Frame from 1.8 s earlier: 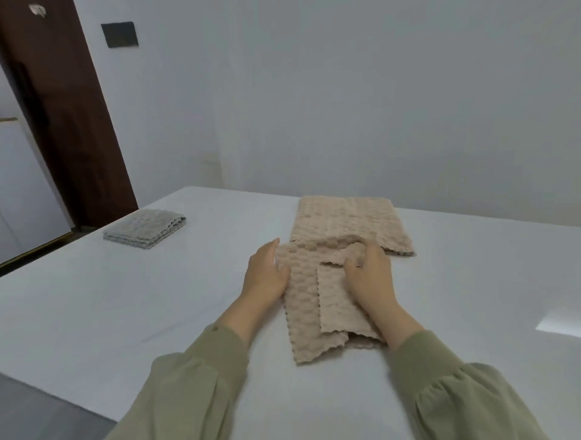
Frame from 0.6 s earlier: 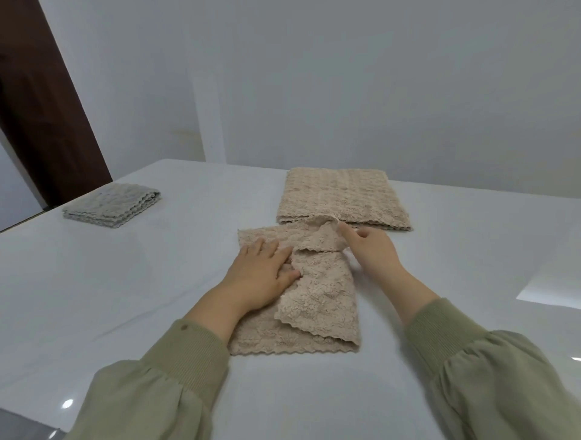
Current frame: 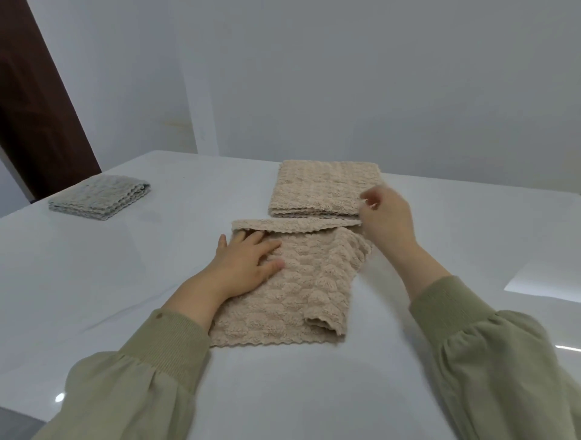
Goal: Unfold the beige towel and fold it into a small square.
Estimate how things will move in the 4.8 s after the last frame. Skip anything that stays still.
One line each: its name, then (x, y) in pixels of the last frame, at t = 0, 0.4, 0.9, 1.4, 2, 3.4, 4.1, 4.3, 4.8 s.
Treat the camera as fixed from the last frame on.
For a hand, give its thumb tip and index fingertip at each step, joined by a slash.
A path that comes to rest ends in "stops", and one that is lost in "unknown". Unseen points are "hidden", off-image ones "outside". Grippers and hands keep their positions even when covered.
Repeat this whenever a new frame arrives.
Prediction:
beige textured towel: (290, 283) (300, 281) (310, 280) (310, 280) (312, 277) (309, 281) (309, 269) (303, 272) (305, 265)
left hand: (284, 258)/(282, 236) (281, 259)/(281, 238) (281, 262)/(289, 245) (266, 234)/(272, 230) (271, 254)/(266, 231) (263, 244)/(264, 230) (239, 202)/(244, 196) (245, 221)/(243, 192) (281, 340)/(284, 313)
right hand: (367, 203)/(359, 194) (352, 257)/(349, 265) (371, 251)/(369, 258) (367, 237)/(361, 242) (363, 231)/(375, 238) (347, 239)/(354, 233) (374, 201)/(374, 191) (356, 213)/(362, 184) (294, 328)/(306, 305)

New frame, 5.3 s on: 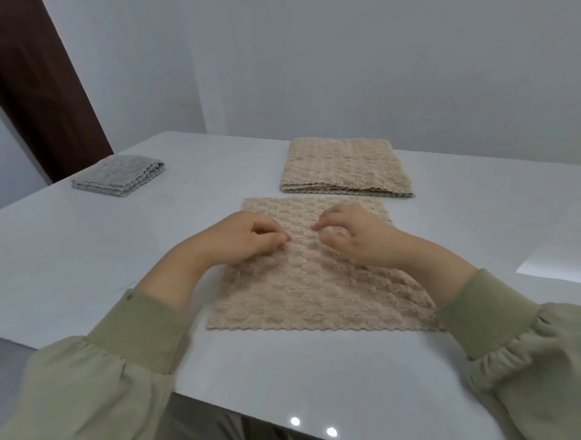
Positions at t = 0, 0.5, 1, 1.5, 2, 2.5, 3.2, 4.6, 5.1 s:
beige textured towel: (318, 259) (317, 264) (317, 263) (317, 259) (317, 220) (318, 225) (321, 225) (323, 227) (326, 228)
left hand: (290, 239)/(295, 239) (254, 201)/(253, 192) (251, 204)/(253, 200) (241, 186)/(250, 186) (245, 177)/(252, 183) (244, 213)/(260, 209) (276, 231)/(281, 231) (324, 255)/(325, 255) (322, 253)/(320, 258)
right hand: (317, 238)/(310, 231) (362, 201)/(363, 200) (383, 207)/(373, 199) (380, 188)/(387, 199) (388, 180)/(381, 186) (390, 213)/(381, 212) (373, 236)/(365, 233) (402, 253)/(387, 250) (413, 245)/(393, 247)

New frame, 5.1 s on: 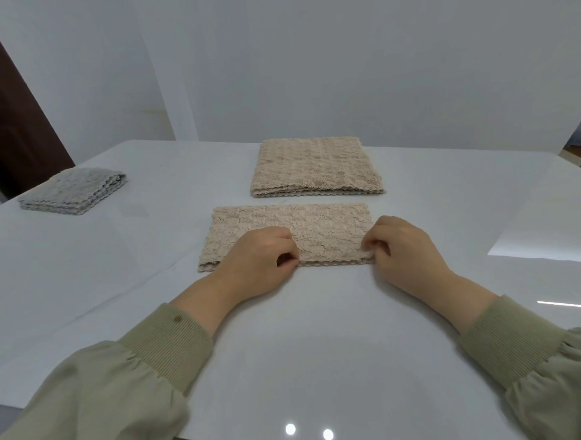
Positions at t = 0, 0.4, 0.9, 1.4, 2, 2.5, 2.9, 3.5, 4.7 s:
beige textured towel: (298, 232) (296, 233) (297, 233) (291, 238) (288, 239) (293, 236) (294, 224) (297, 237) (304, 255)
left hand: (295, 259)/(293, 264) (293, 257)/(292, 262) (297, 259)/(294, 265) (266, 237)/(260, 220) (269, 227)/(261, 205) (268, 223)/(251, 184) (229, 190)/(221, 196) (264, 200)/(279, 205) (263, 201)/(257, 183)
right hand: (384, 243)/(366, 246) (389, 226)/(384, 237) (378, 241)/(377, 219) (303, 236)/(312, 209) (283, 208)/(288, 203) (279, 214)/(279, 210) (292, 180)/(294, 179) (308, 192)/(306, 199) (315, 202)/(323, 186)

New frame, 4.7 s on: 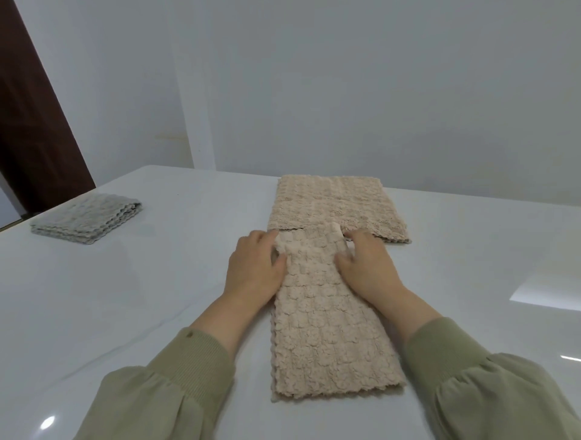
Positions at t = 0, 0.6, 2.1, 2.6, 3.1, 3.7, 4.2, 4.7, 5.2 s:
beige textured towel: (322, 308) (325, 312) (319, 311) (318, 306) (319, 304) (323, 299) (315, 289) (325, 280) (326, 290)
left hand: (282, 246)/(276, 225) (305, 271)/(301, 246) (293, 235)/(270, 194) (295, 221)/(298, 219) (275, 221)/(286, 218) (284, 228)/(287, 236) (270, 222)/(280, 221) (285, 253)/(302, 243) (295, 288)/(301, 262)
right hand: (337, 250)/(346, 232) (341, 246)/(348, 262) (345, 229)/(297, 214) (324, 230)/(333, 225) (327, 204)/(332, 200) (322, 232)/(324, 237) (335, 225)/(336, 232) (356, 253)/(347, 247) (373, 289)/(362, 267)

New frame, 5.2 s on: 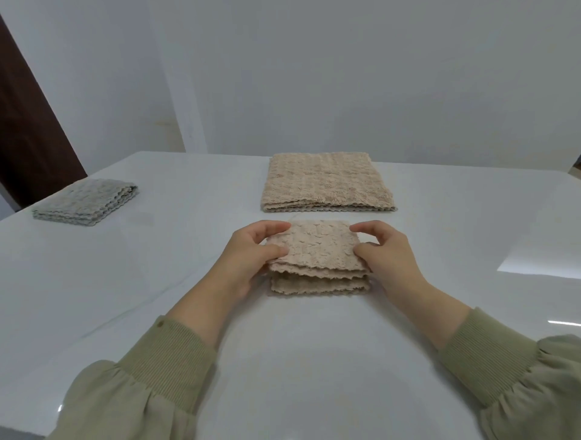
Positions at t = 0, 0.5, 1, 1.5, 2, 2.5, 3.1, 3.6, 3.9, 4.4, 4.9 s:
beige textured towel: (316, 252) (315, 255) (313, 253) (316, 254) (310, 260) (309, 261) (320, 259) (314, 243) (298, 233) (246, 206) (229, 153)
left hand: (287, 252)/(292, 227) (307, 264)/(303, 251) (304, 271)/(305, 272) (306, 289)/(308, 287) (302, 249)/(295, 267) (298, 249)/(296, 227) (297, 250)/(293, 225) (295, 233)/(282, 219) (276, 226)/(280, 221) (228, 205)/(223, 193) (192, 190)/(189, 176)
right hand: (359, 249)/(349, 230) (352, 254)/(341, 253) (334, 278)/(332, 269) (359, 285)/(345, 286) (310, 242)/(311, 224) (316, 241)/(318, 224) (336, 227)/(346, 239) (338, 210)/(330, 203) (318, 216)/(303, 226) (261, 189)/(252, 198) (238, 150)/(234, 149)

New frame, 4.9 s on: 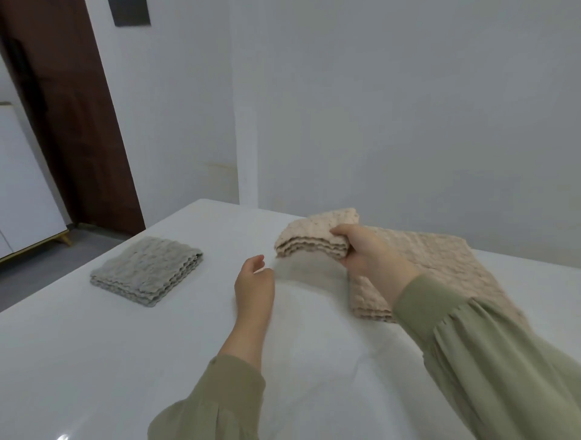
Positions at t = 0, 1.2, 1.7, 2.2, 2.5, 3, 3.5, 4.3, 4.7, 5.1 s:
beige textured towel: (427, 268) (427, 268) (424, 271) (423, 270) (419, 265) (428, 269) (492, 262) (418, 353) (447, 355) (456, 352)
left hand: (268, 272)/(265, 254) (370, 305)/(375, 286) (405, 300)/(400, 294) (371, 295)/(374, 287) (364, 284)/(360, 285) (402, 266)/(414, 261) (493, 251)/(538, 211) (391, 318)/(394, 293) (385, 330)/(389, 310) (393, 348)/(402, 341)
right hand: (328, 232)/(322, 229) (426, 307)/(418, 292) (423, 310)/(428, 298) (446, 312)/(439, 301) (497, 311)/(487, 303) (490, 281)/(488, 290) outside (485, 334)/(480, 310) outside (467, 370)/(461, 351)

